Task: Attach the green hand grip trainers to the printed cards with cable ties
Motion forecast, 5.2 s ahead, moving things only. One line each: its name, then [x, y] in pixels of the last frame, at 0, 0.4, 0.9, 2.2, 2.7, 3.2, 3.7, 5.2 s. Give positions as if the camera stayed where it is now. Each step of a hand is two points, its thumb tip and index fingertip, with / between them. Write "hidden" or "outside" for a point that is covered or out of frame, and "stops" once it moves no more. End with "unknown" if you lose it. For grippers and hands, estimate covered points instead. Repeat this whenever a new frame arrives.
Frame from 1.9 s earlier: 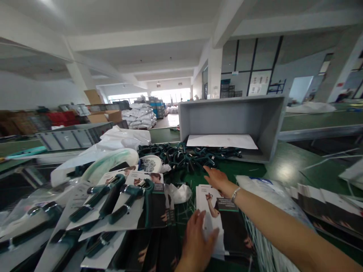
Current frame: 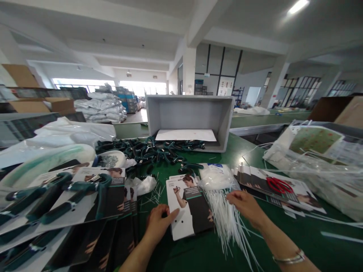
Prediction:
printed card: [189, 207] [182, 204] [176, 202] [181, 206] [186, 202] [179, 207] [164, 206] [185, 201]
white cable tie: [225, 197] [189, 194] [182, 198] [182, 200] [178, 200] [173, 200] [168, 200] hidden
left hand: [176, 209]/[169, 217] [168, 203]/[168, 197] [168, 200]/[163, 193] [178, 209]/[175, 199] [173, 209]/[172, 192] [168, 210]/[173, 195] [163, 207]/[165, 203] [171, 206]/[172, 191]
right hand: [226, 195]/[228, 203] [200, 182]/[200, 186] [190, 193]/[190, 195] [187, 204]/[183, 203] [202, 191]/[198, 192] [179, 200]/[176, 199] [181, 213]/[166, 203] unknown

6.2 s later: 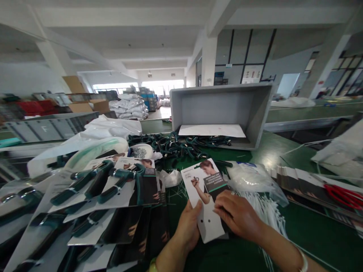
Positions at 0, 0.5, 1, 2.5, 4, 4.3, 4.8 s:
printed card: [209, 198] [213, 208] [214, 207] [213, 197] [220, 192] [224, 192] [225, 189]
white cable tie: hidden hidden [250, 198] [236, 205] [219, 211] [221, 196] [232, 208]
left hand: [202, 200]/[202, 194] [203, 209]/[194, 195] [206, 207]/[194, 192] [212, 208]/[201, 199] [216, 201]/[217, 205] [220, 195]/[220, 193] [235, 207]/[237, 214]
right hand: [220, 202]/[220, 204] [242, 199]/[241, 199] [254, 200]/[248, 197] [242, 198]/[248, 201] [236, 223]/[228, 208] [235, 220]/[232, 201] [243, 210]/[234, 198]

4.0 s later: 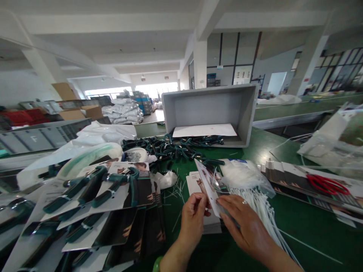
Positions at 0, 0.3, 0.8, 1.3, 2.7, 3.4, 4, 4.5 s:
printed card: [211, 189] [214, 189] [213, 186] [209, 188] [205, 193] [210, 200] stops
green hand grip trainer: [212, 164] [212, 164] [212, 164] [212, 164] [216, 149] [201, 193] [203, 191] [204, 191]
white cable tie: [209, 206] [210, 192] [220, 202] [217, 203] [208, 211] stops
left hand: [205, 197]/[207, 201] [208, 191]/[209, 189] [221, 200]/[224, 207] [217, 196]/[218, 204] [202, 209]/[200, 195] [189, 190]/[189, 184] [204, 185]/[209, 182] [202, 187]/[209, 185]
right hand: [224, 216]/[218, 203] [224, 213]/[221, 195] [230, 203]/[223, 193] [226, 207]/[219, 196] [220, 152]/[219, 152] [215, 195]/[211, 190] [206, 188]/[206, 192] [206, 188]/[207, 193]

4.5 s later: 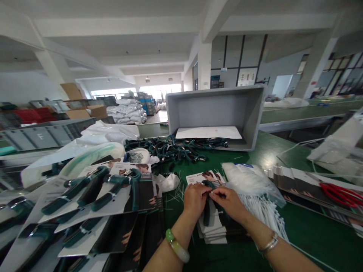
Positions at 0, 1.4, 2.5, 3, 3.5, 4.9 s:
green hand grip trainer: [208, 196] [209, 200] [210, 208] stops
left hand: [206, 192]/[213, 189] [208, 199]/[210, 192] [198, 209]/[192, 203] [202, 214]/[203, 213] [204, 218]/[210, 218] [206, 217]/[209, 212]
right hand: [211, 194]/[211, 198] [212, 196]/[209, 197] [227, 226]/[224, 228] [230, 228]/[222, 232] [217, 215]/[213, 209] [218, 220]/[211, 219]

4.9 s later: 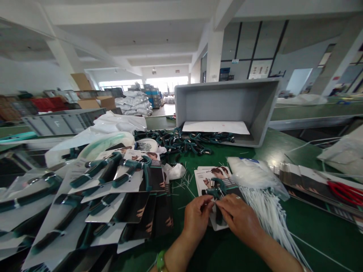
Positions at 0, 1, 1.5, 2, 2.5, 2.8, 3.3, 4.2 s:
green hand grip trainer: [216, 195] [214, 185] [218, 185] [217, 185] [220, 185] [219, 184] stops
red-handled scissors: [345, 193] [345, 193] [345, 193] [345, 193] [344, 192] [280, 189] [248, 194] [236, 191]
left hand: [211, 203]/[214, 199] [216, 204]/[214, 199] [216, 196]/[209, 197] [216, 196]/[210, 197] [225, 193]/[223, 194] [221, 190]/[221, 194] stops
right hand: [223, 206]/[215, 205] [221, 191]/[220, 196] [222, 206]/[222, 212] [284, 177]/[286, 184] [330, 190]/[349, 191] [285, 193]/[279, 186] [254, 196]/[244, 188] [243, 191]/[235, 186]

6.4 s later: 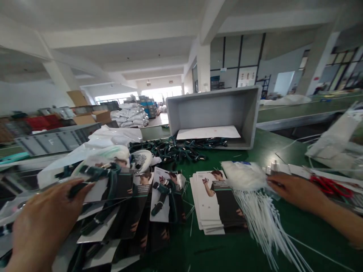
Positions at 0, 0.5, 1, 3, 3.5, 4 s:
printed card: [171, 192] [96, 185] stops
green hand grip trainer: [159, 184] [88, 184] stops
printed card: [217, 198] [217, 197] [212, 191] [214, 198] [216, 206] [196, 204]
white cable tie: hidden [247, 197] [257, 181] [239, 187] [220, 191] [201, 195]
right hand: [279, 182]/[279, 181] [251, 199]/[251, 204] [263, 173]/[262, 178] [237, 187]/[234, 189] [213, 184]/[211, 185] [211, 204]/[199, 197]

